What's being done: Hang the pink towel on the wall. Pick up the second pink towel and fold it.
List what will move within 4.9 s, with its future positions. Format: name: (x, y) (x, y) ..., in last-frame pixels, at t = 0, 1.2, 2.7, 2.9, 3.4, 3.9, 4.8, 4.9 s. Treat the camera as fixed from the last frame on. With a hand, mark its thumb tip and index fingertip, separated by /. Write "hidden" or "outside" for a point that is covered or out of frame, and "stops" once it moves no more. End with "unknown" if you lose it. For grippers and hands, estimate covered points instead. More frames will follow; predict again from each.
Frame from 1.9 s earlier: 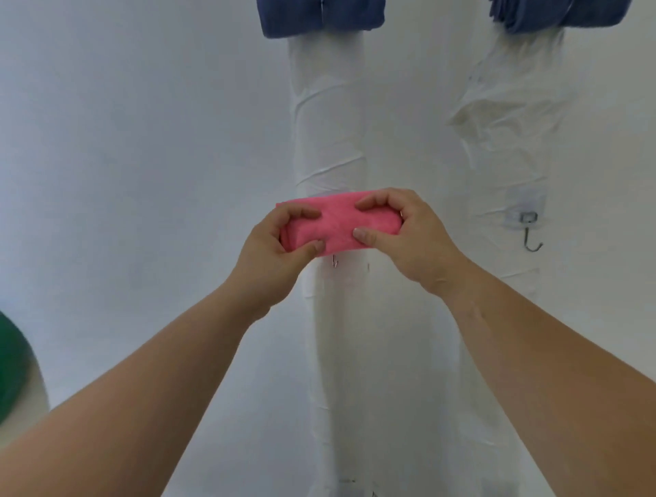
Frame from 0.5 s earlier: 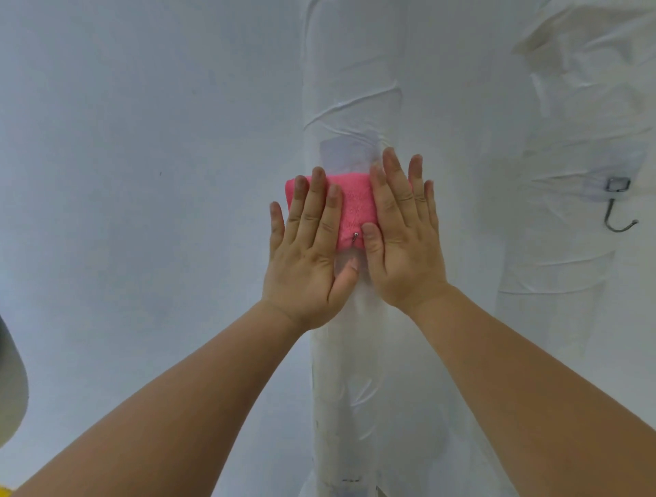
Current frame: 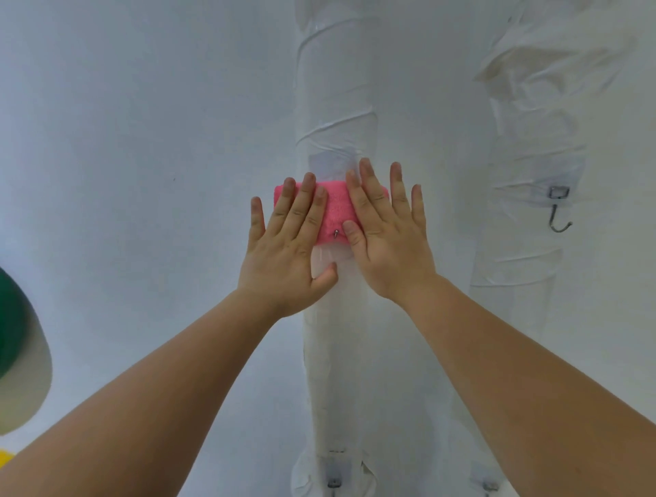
pink towel: (333, 211) (290, 234) hidden hidden hidden hidden hidden hidden
left hand: (332, 261)/(316, 189) outside unknown
right hand: (351, 218)/(356, 171) outside unknown

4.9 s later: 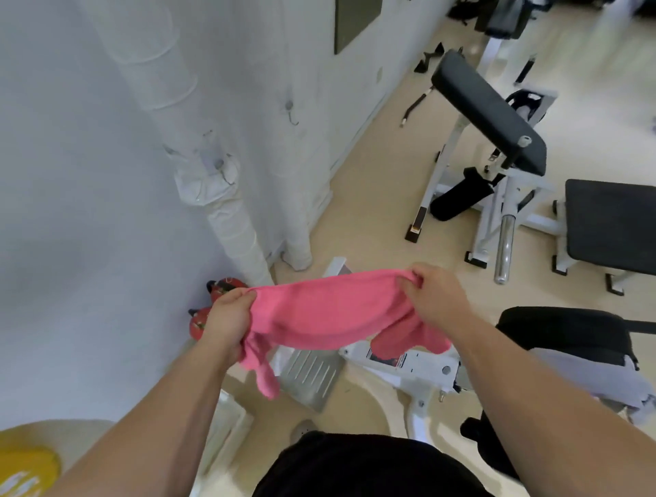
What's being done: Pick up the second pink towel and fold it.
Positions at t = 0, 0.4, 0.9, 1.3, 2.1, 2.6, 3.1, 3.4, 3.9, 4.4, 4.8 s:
pink towel: (336, 313) (282, 324) (239, 299) (237, 312) (214, 333) (214, 295) (205, 342) (215, 332) (189, 316) (177, 293) (208, 287)
left hand: (254, 296)/(264, 298) (279, 284)/(287, 286) (194, 281)/(198, 291) (201, 296)/(199, 293) (195, 305)/(200, 282) (165, 275)/(185, 278) (193, 286)/(211, 301) (190, 289)/(212, 298) (149, 264)/(161, 269) (82, 257)/(98, 267) (95, 259)/(117, 259)
right hand: (402, 278)/(407, 287) (284, 292)/(279, 290) (274, 292)/(288, 289) (264, 272)/(248, 265) (213, 290)/(209, 293) (240, 256)/(242, 278) (192, 279)/(208, 281) (194, 278)/(200, 283) (210, 297)/(225, 297) (258, 252)/(275, 270) (282, 231)/(282, 220)

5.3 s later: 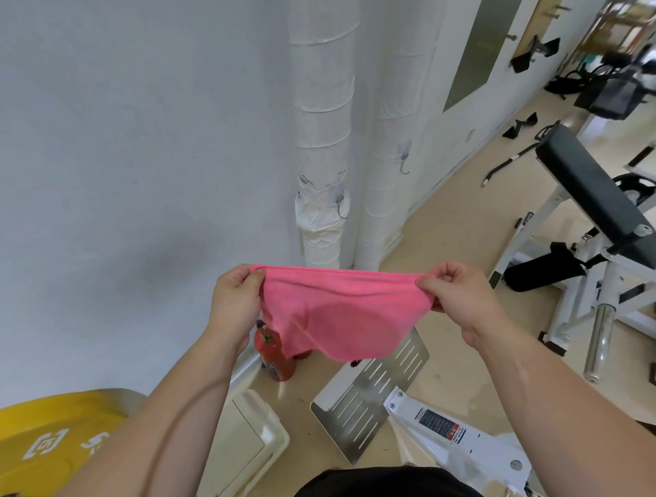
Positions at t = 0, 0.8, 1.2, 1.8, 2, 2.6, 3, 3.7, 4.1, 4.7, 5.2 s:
pink towel: (341, 310) (334, 285) (342, 338) (346, 338) (331, 346) (356, 361) (347, 356) (365, 322) (359, 318) (323, 275) (338, 311)
left hand: (259, 273)/(275, 275) (252, 259)/(268, 264) (269, 285)/(281, 293) (326, 294)/(347, 293) (299, 290)/(318, 288) (335, 311)/(352, 322) (338, 300)/(357, 302) (331, 292)/(378, 243) (339, 269)/(376, 261) (254, 234)/(282, 206) (267, 304)/(282, 272)
right hand: (418, 284)/(424, 281) (426, 259)/(422, 243) (422, 284)/(400, 280) (351, 306)/(341, 303) (342, 314)/(340, 312) (339, 317)/(347, 310) (348, 320)/(359, 300) (390, 246)/(407, 227) (400, 269)/(395, 267) (393, 320)/(380, 314) (405, 322)/(428, 313)

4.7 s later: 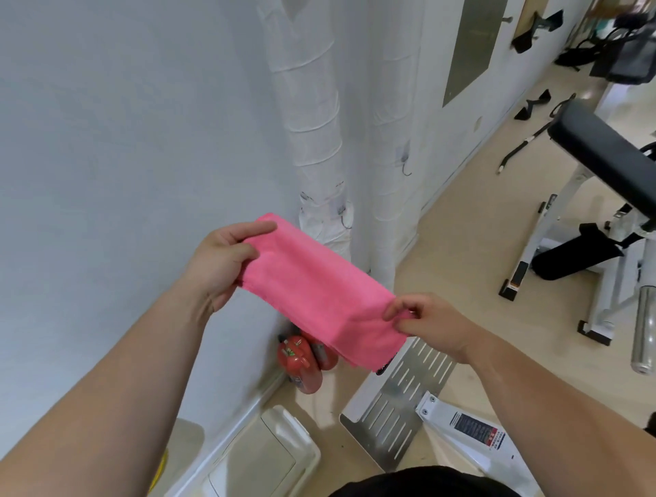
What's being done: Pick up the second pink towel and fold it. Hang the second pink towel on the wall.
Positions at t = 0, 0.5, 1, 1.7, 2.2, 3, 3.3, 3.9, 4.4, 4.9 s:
pink towel: (324, 292) (346, 324) (366, 344) (361, 329) (397, 294) (366, 316) (348, 305) (354, 274) (413, 168) (441, 28)
left hand: (253, 259)/(276, 229) (275, 324)/(287, 291) (319, 343)/(338, 314) (340, 320)/(360, 299) (363, 256)/(360, 258) (326, 314)/(296, 318) (349, 332)/(334, 300) (345, 287)/(340, 270) (409, 158)/(405, 139) (466, 29)/outside
right hand: (401, 329)/(386, 325) (414, 330)/(436, 320) (400, 324)/(400, 315) (360, 307)/(366, 266) (414, 249)/(407, 218) (381, 275)/(372, 258) (366, 280)/(354, 283) (371, 274)/(358, 260) (436, 140)/(436, 128) (483, 13)/outside

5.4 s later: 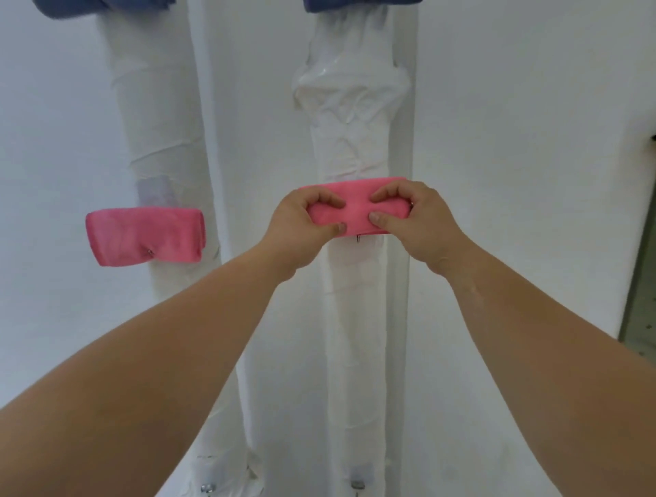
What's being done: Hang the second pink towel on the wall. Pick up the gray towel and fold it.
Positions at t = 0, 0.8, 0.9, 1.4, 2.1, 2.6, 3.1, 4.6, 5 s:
pink towel: (357, 207) (363, 218) (363, 218) (362, 221) (359, 217) (367, 226) (367, 226) hidden hidden
left hand: (346, 230)/(343, 206) (347, 222)/(354, 205) (347, 228)/(353, 195) (368, 249)/(347, 195) (362, 249)/(335, 191) (242, 345)/(254, 291) outside unknown
right hand: (372, 218)/(373, 201) (371, 221)/(377, 214) (372, 223)/(373, 194) (367, 228)/(377, 191) (369, 231)/(385, 187) (286, 311)/(302, 279) outside unknown

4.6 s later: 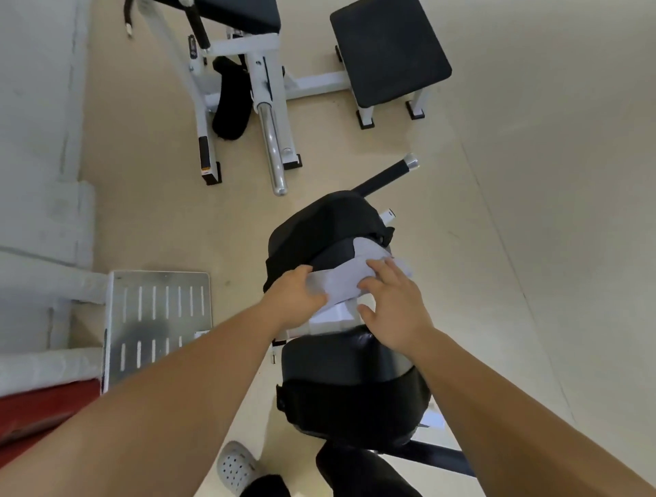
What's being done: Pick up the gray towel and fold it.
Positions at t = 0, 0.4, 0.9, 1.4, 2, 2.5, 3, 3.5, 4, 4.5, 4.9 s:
gray towel: (346, 274) (343, 291) (212, 369) outside outside outside outside outside outside outside outside
left hand: (325, 295)/(310, 267) (345, 302)/(328, 280) (171, 335)/(182, 330) outside outside outside outside outside outside outside outside
right hand: (360, 302)/(359, 287) (356, 315)/(346, 295) (232, 364)/(218, 326) outside outside outside outside outside outside outside outside

